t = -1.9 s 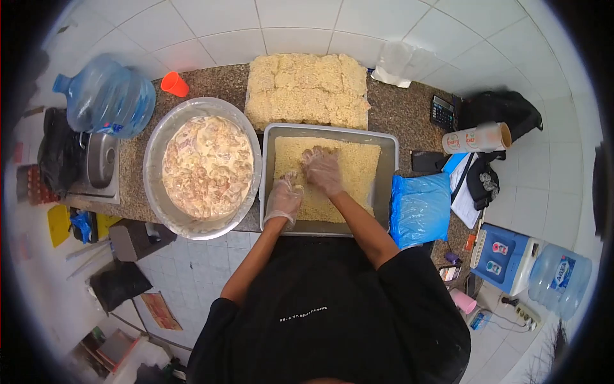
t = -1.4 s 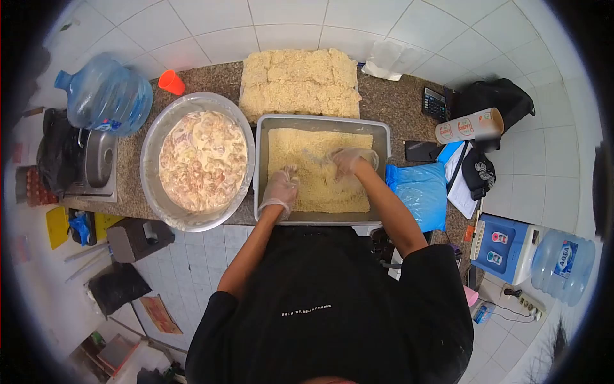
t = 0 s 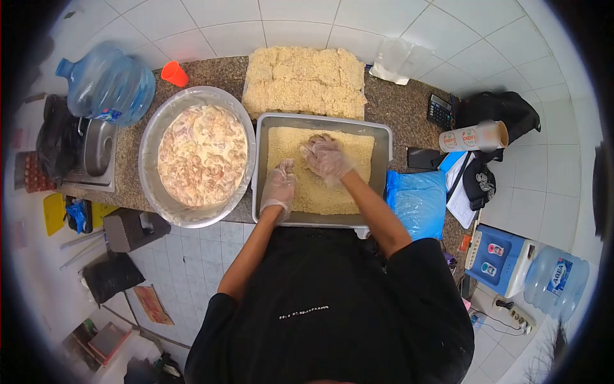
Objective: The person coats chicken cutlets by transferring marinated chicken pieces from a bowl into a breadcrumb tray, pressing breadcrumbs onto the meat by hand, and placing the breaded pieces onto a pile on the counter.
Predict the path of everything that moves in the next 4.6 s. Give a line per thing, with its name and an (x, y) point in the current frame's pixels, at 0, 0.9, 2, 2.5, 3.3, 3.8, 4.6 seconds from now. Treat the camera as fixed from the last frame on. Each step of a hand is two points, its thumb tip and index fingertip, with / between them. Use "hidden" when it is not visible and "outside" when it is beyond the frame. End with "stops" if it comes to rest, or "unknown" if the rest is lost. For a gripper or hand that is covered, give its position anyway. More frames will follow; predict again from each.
chicken cutlet: (319, 154) (309, 159) (310, 172) (306, 133) (244, 70) hidden hidden
left hand: (287, 175)/(289, 162) (309, 200)/(306, 192) (277, 185)/(280, 178) (280, 185)/(283, 176) (276, 188)/(281, 175) (277, 181)/(271, 165) (310, 185)/(302, 168)
right hand: (307, 155)/(309, 144) (327, 204)/(333, 199) (313, 172)/(310, 159) (310, 142)/(303, 122) (238, 80)/(242, 65) (264, 145)/(267, 134) (357, 166)/(361, 164)

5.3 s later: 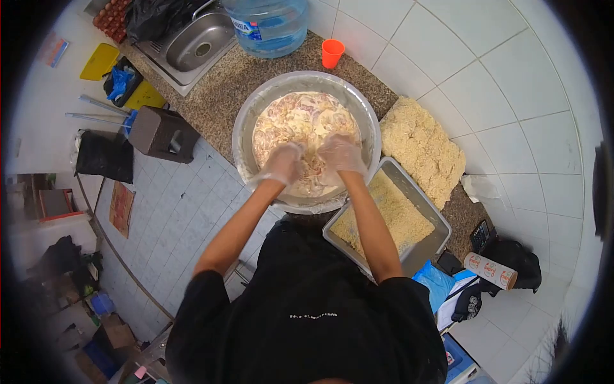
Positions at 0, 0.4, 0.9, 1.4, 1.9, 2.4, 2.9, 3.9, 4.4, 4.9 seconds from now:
chicken cutlet: hidden (304, 152) (378, 219) (388, 213) (380, 210) (385, 211) (388, 214) (392, 211) (389, 207) (379, 200)
chicken cutlet: hidden (375, 152) (413, 244) (409, 230) stops
left hand: (297, 162)/(298, 155) (302, 153)/(297, 147) (379, 221)/(381, 209) (362, 233)/(364, 221) (370, 217)/(370, 198) (365, 213)/(361, 202) (368, 227)/(369, 215) (369, 220)/(367, 204) (370, 221)/(372, 203) (360, 216)/(364, 198)
right hand: (328, 151)/(332, 149) (383, 164)/(390, 153) (420, 244)/(425, 240) (402, 254)/(402, 258) (375, 212)/(380, 204) (378, 231)/(381, 225) (390, 218)/(395, 214) (387, 237)/(389, 227) (384, 206)/(385, 204) (369, 196)/(376, 181)

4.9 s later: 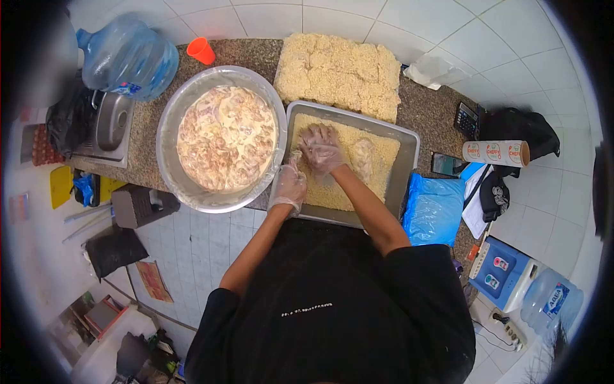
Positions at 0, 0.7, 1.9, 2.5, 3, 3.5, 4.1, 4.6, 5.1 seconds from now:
chicken cutlet: (315, 147) (325, 156) (317, 155) (332, 140) (311, 60) (314, 62) hidden hidden hidden
left hand: (299, 175)/(295, 155) (305, 179)/(300, 167) (298, 181)/(298, 163) (298, 178)/(298, 161) (299, 181)/(299, 166) (301, 179)/(298, 159) (311, 171)/(311, 154) (341, 166)/(342, 151) (316, 162)/(312, 150)
right hand: (303, 149)/(303, 131) (335, 190)/(336, 179) (327, 164)/(326, 147) (341, 147)/(339, 128) (320, 67)/(320, 53) (301, 76)/(301, 58) (340, 186)/(341, 181) (385, 161)/(387, 167) (332, 154)/(335, 134)

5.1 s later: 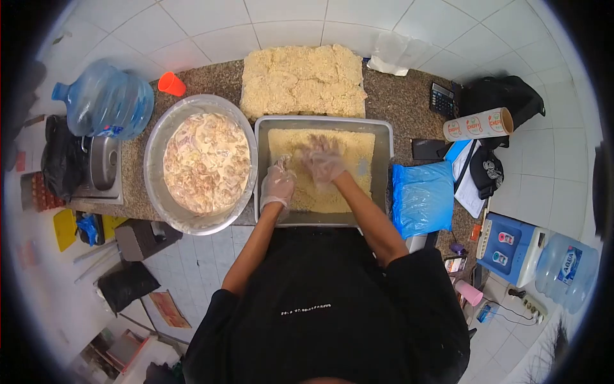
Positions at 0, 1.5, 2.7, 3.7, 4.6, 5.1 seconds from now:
chicken cutlet: (323, 156) (329, 156) (327, 161) (322, 153) (322, 121) (296, 73)
left hand: (290, 172)/(285, 161) (308, 172)/(305, 158) (295, 167)/(294, 157) (288, 181)/(286, 169) (288, 184)/(286, 175) (286, 183)/(280, 175)
right hand: (306, 161)/(306, 141) (327, 155)/(331, 152) (342, 186)/(343, 174) (310, 163)/(306, 146) (333, 127)/(330, 108) (297, 82)/(290, 71)

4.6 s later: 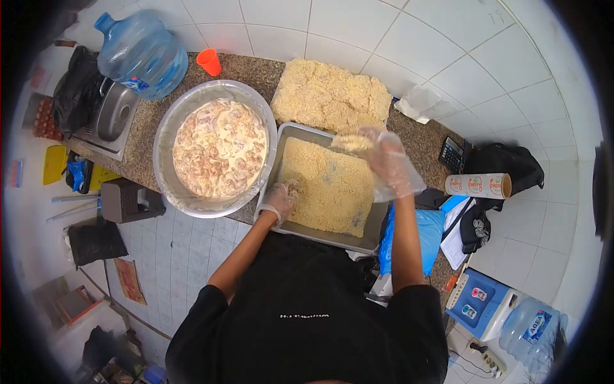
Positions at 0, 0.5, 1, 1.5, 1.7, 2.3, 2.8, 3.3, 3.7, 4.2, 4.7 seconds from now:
chicken cutlet: (352, 144) (335, 93) (333, 92) hidden hidden hidden hidden hidden hidden hidden hidden
chicken cutlet: hidden hidden hidden hidden hidden hidden hidden (170, 167) (181, 164) (169, 166) (304, 198)
chicken cutlet: hidden hidden hidden hidden hidden hidden hidden hidden (197, 171) (205, 160) (323, 203)
left hand: (295, 193)/(295, 184) (292, 191)/(288, 182) (305, 175)/(300, 163) (301, 196)/(299, 186) (324, 219)/(321, 216) (218, 183)/(222, 172) (193, 174)/(193, 170) (168, 163)/(164, 160) (175, 160)/(176, 159) (166, 172)/(160, 165) (295, 187)/(300, 178)
right hand: (358, 153)/(361, 135) (332, 101)/(328, 89) (318, 101)/(325, 89) (345, 211)/(348, 207) (333, 219)/(335, 217) (280, 163)/(283, 159) (196, 133)/(199, 131) (198, 157)/(198, 155) (205, 168)/(202, 164) (219, 157)/(219, 145) (325, 189)/(328, 179)

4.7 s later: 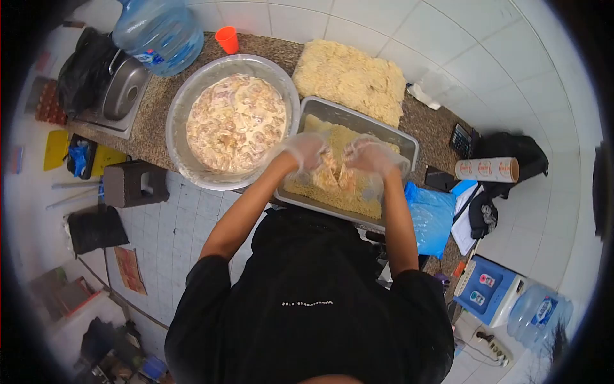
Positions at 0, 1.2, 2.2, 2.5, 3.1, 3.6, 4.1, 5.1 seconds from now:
chicken cutlet: (326, 171) (327, 146) (323, 161) (326, 148) (334, 143) (326, 133) (324, 142) (335, 143)
chicken cutlet: (347, 173) (360, 157) stops
left hand: (317, 158)/(323, 150) (340, 154)/(334, 134) (305, 168)/(300, 150) (305, 176)/(299, 158) (312, 165)/(307, 149) (312, 159)/(305, 152) (306, 165)/(301, 154) (319, 165)/(314, 148)
right hand: (348, 160)/(350, 152) (349, 160)/(355, 146) (315, 152)/(318, 148) (320, 145)/(320, 130) (337, 169)/(339, 165) (320, 147)/(323, 145) (315, 150)/(315, 133) (338, 152)/(342, 147)

